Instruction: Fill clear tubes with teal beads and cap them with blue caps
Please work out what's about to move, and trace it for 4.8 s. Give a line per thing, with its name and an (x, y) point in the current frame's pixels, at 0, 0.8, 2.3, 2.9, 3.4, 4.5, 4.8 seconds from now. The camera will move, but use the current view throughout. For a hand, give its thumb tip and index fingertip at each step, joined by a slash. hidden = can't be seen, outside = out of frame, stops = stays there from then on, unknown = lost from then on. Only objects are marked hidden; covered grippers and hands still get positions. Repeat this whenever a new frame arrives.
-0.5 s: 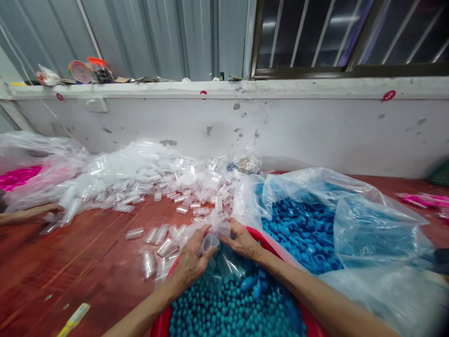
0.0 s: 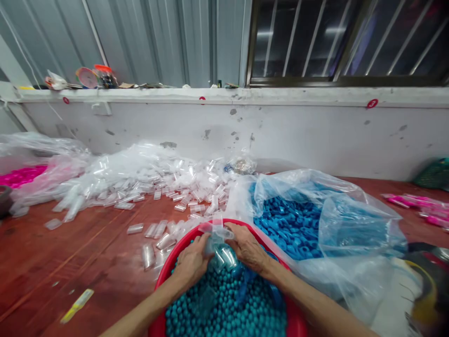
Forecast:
bunch of clear plastic tubes: (220, 245) hidden (213, 252) stops
clear plastic tube: hidden (220, 251) (238, 301) (224, 310) (226, 315) (230, 319) (228, 315)
blue flip-top cap: hidden (243, 318) (243, 318) (240, 319) hidden (234, 310) (232, 304)
left hand: (210, 253)/(211, 233) (215, 224)/(225, 231) (241, 293)/(242, 292) (232, 297)/(233, 305) (232, 308)/(232, 297) (238, 318)/(244, 300) (234, 309)/(237, 287)
right hand: (227, 240)/(221, 231) (219, 267)/(223, 280) (255, 295)/(249, 300) outside (247, 327)/(241, 334) (244, 322)/(250, 325) (242, 309)/(244, 310)

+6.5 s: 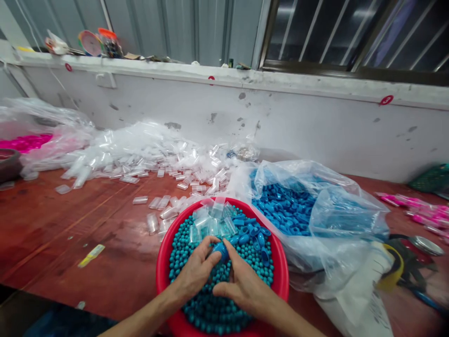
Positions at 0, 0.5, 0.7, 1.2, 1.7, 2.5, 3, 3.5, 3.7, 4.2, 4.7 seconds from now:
clear plastic tube: (218, 260) (140, 273) (131, 262) stops
blue flip-top cap: (220, 250) (146, 257) (134, 249) stops
clear plastic tube: hidden hidden hidden (219, 263) (210, 252) (229, 255) (221, 261) (215, 258) (216, 261) (218, 258) (218, 257)
left hand: (220, 251)/(221, 245) (148, 246)/(147, 236) (180, 247)/(184, 240) (203, 243)/(207, 241) (209, 249)/(209, 245) (235, 250)/(232, 251) (225, 252)/(223, 254) (223, 250)/(222, 247) (225, 252)/(224, 249) stops
right hand: (217, 284)/(223, 241) (221, 271)/(216, 259) (213, 263)/(207, 263) (223, 271)/(228, 279) (213, 261)/(213, 252) (253, 240)/(247, 241) (237, 244)/(237, 236) (246, 261)/(226, 247) (238, 252)/(225, 240) (232, 252)/(221, 239) (231, 249)/(222, 242)

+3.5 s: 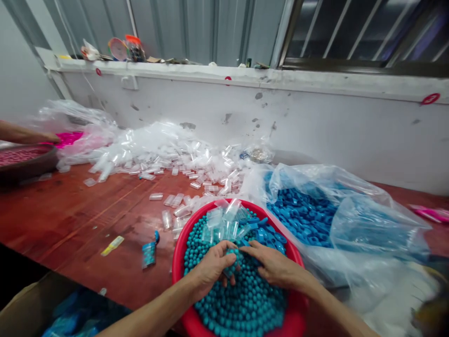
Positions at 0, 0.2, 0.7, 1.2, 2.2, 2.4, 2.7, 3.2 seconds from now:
left hand: (240, 255)/(237, 252) (241, 258)/(240, 254) (242, 255)/(240, 251) (241, 256)/(241, 251) (242, 256)/(241, 244) (240, 254)/(238, 245) (243, 258)/(242, 248) (243, 257)/(243, 239)
right hand: (263, 268)/(241, 251) (255, 259)/(241, 245) (248, 258)/(237, 243) (248, 255)/(239, 246) (246, 257)/(240, 263) (245, 261)/(237, 265) (252, 253)/(246, 235) (229, 287)/(239, 239)

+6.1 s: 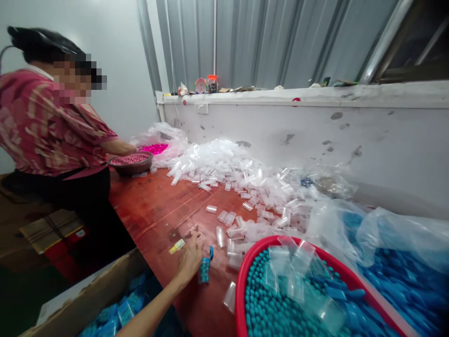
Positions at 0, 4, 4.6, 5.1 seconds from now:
clear plastic tube: (204, 272) (241, 279) outside outside
blue flip-top cap: (208, 258) (243, 261) (345, 329) outside
left hand: (200, 241)/(200, 234) (243, 273)/(240, 256) outside/(322, 317) outside

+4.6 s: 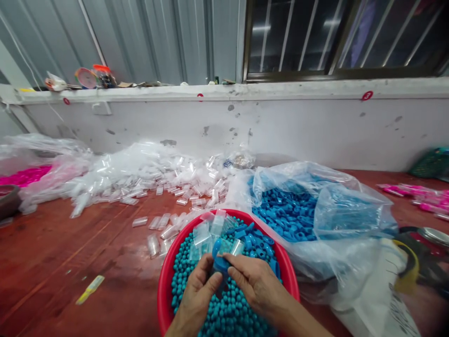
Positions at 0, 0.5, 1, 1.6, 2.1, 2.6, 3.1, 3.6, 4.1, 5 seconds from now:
clear plastic tube: (220, 277) (223, 301) (231, 284) (233, 287) (236, 294) (191, 280) (147, 295) (110, 309) stops
blue flip-top cap: (220, 259) (229, 267) (235, 263) (234, 269) (235, 274) (195, 263) (148, 281) (108, 297) stops
clear plastic tube: hidden hidden hidden hidden hidden hidden hidden (224, 251) (227, 277) (250, 280)
left hand: (222, 271)/(222, 260) (224, 273)/(236, 275) (235, 272)/(242, 270) (233, 273)/(234, 260) (236, 276)/(236, 266) (192, 270)/(190, 255) (137, 279)/(135, 266) (212, 266)/(213, 252) (223, 284)/(231, 269) (256, 282)/(252, 275)
right hand: (231, 271)/(217, 259) (231, 277)/(232, 252) (238, 268)/(232, 265) (230, 306)/(233, 255) (232, 307)/(232, 262) (236, 306)/(233, 255) (232, 262)/(226, 246) (227, 247)/(224, 242) (232, 287)/(229, 278) (272, 267)/(270, 273)

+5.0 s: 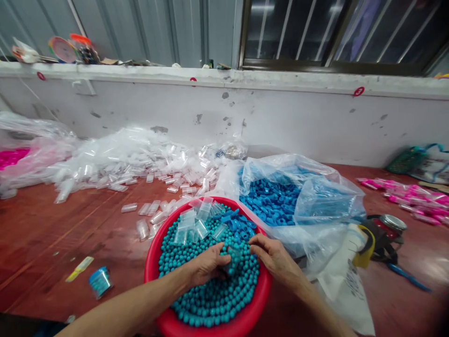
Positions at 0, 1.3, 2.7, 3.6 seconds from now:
clear plastic tube: (231, 258) (212, 268) stops
left hand: (236, 260)/(233, 254) (214, 259)/(214, 255) (216, 259)/(216, 245) (214, 258)/(212, 243)
right hand: (251, 246)/(249, 252) (226, 240)/(225, 240) (220, 257)/(218, 267) (213, 261)/(210, 239)

